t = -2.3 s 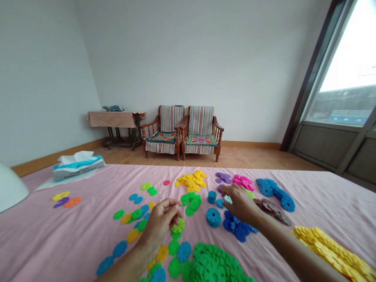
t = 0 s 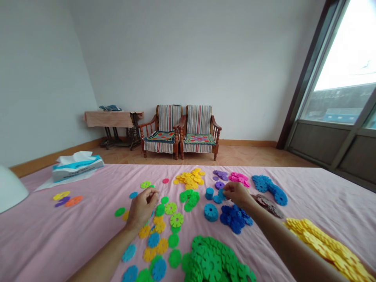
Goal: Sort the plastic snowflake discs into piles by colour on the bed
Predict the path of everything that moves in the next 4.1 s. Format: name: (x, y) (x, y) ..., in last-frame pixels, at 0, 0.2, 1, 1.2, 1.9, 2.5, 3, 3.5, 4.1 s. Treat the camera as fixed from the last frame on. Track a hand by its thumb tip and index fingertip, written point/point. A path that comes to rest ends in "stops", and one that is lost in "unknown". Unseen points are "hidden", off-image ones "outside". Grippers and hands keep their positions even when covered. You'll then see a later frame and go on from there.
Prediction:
right hand: (222, 191)/(222, 193) (217, 189)/(220, 193) (216, 201)/(214, 189) (216, 201)/(213, 189) (228, 201)/(218, 193) (230, 200)/(222, 196) (220, 204)/(214, 196) (221, 202)/(214, 191) (205, 197)/(206, 192)

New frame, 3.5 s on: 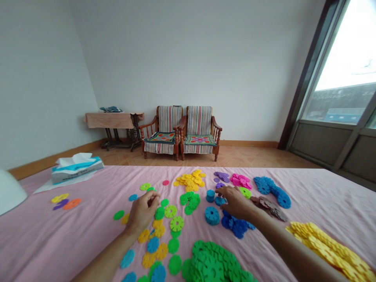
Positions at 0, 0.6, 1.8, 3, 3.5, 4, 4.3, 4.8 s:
blue snowflake disc: (133, 197) (133, 197) (133, 197) (133, 197) (133, 197) (134, 201) (137, 201) (141, 200)
left hand: (159, 199)/(161, 198) (160, 198)/(161, 198) (159, 199)/(161, 198) (161, 200)/(164, 200) (132, 202)/(138, 197) (136, 206)/(135, 203) (136, 206)/(140, 196) (143, 205)/(143, 201)
right hand: (223, 205)/(215, 193) (206, 200)/(207, 194) (227, 207)/(214, 200) (230, 219)/(226, 222) (241, 230)/(238, 233) (240, 233)/(237, 241) stops

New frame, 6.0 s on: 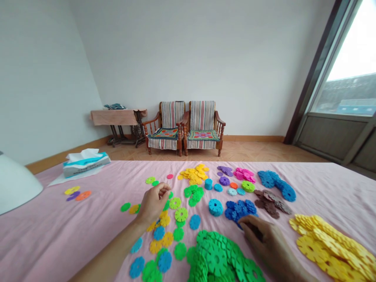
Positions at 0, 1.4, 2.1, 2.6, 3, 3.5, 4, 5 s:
blue snowflake disc: (195, 220) (208, 198) (219, 185) stops
large blue snowflake disc: (216, 205) (216, 205) (216, 205) (216, 205) (216, 205) (216, 205) (212, 207) (206, 212)
left hand: (170, 192)/(172, 192) (157, 186)/(159, 187) stops
right hand: (241, 224)/(240, 233) (212, 195)/(211, 198) (219, 181)/(222, 182) (225, 191)/(213, 185) (223, 191)/(214, 187) (218, 195)/(210, 193) (199, 227)/(196, 221) (212, 217)/(203, 210)

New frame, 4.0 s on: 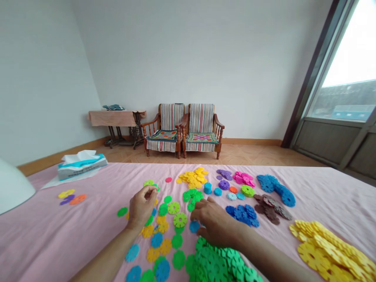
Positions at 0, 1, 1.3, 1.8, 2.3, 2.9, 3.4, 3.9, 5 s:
blue snowflake disc: (194, 226) (194, 226) (194, 226) (194, 226) (194, 226) (194, 226) (194, 226) (194, 226) (219, 188)
large blue snowflake disc: (212, 213) (205, 217) (202, 219) (202, 219) (202, 220) (203, 215) (216, 208) hidden (215, 210)
right hand: (199, 233)/(195, 227) (212, 223)/(202, 215) (220, 213)/(212, 201) (212, 223)/(203, 208) (206, 228)/(202, 219) (206, 215)/(202, 214) (220, 203)/(218, 206) (204, 220)/(197, 221) (218, 184)/(220, 185)

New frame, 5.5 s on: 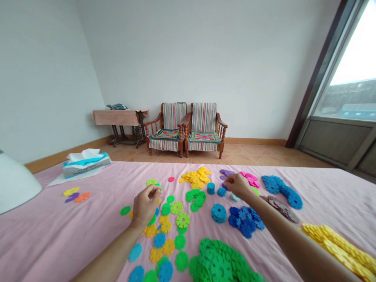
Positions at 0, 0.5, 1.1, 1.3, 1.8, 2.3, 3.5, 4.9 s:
blue snowflake disc: (160, 240) (160, 240) (162, 245) (166, 246) (188, 216) (223, 187) (222, 190) hidden
blue snowflake disc: (166, 271) (166, 271) (166, 271) (166, 271) (166, 271) (166, 271) (166, 271) (222, 189)
right hand: (223, 182)/(226, 184) (191, 231)/(183, 232) (168, 252)/(167, 247) (172, 254)/(169, 242) (191, 218)/(190, 218) (223, 181)/(224, 181) outside/(166, 268) (226, 182)/(229, 186)

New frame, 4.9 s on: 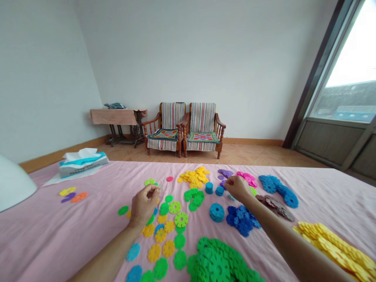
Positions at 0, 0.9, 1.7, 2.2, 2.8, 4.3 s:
lime green snowflake disc: (175, 207) (175, 207) (177, 203) (167, 205) (187, 212) hidden
stack of lime green snowflake discs: (181, 220) (181, 220) (181, 220) (181, 220) (195, 221) (208, 232)
left hand: (159, 190)/(160, 192) (171, 271)/(179, 227) (179, 207)/(187, 199) (168, 211)/(171, 208) (191, 215)/(188, 208) (180, 200)/(180, 204)
right hand: (224, 182)/(227, 186) (235, 222)/(232, 226) (234, 233)/(228, 237) (236, 233)/(231, 237) (235, 234)/(230, 238) (208, 236)/(201, 226)

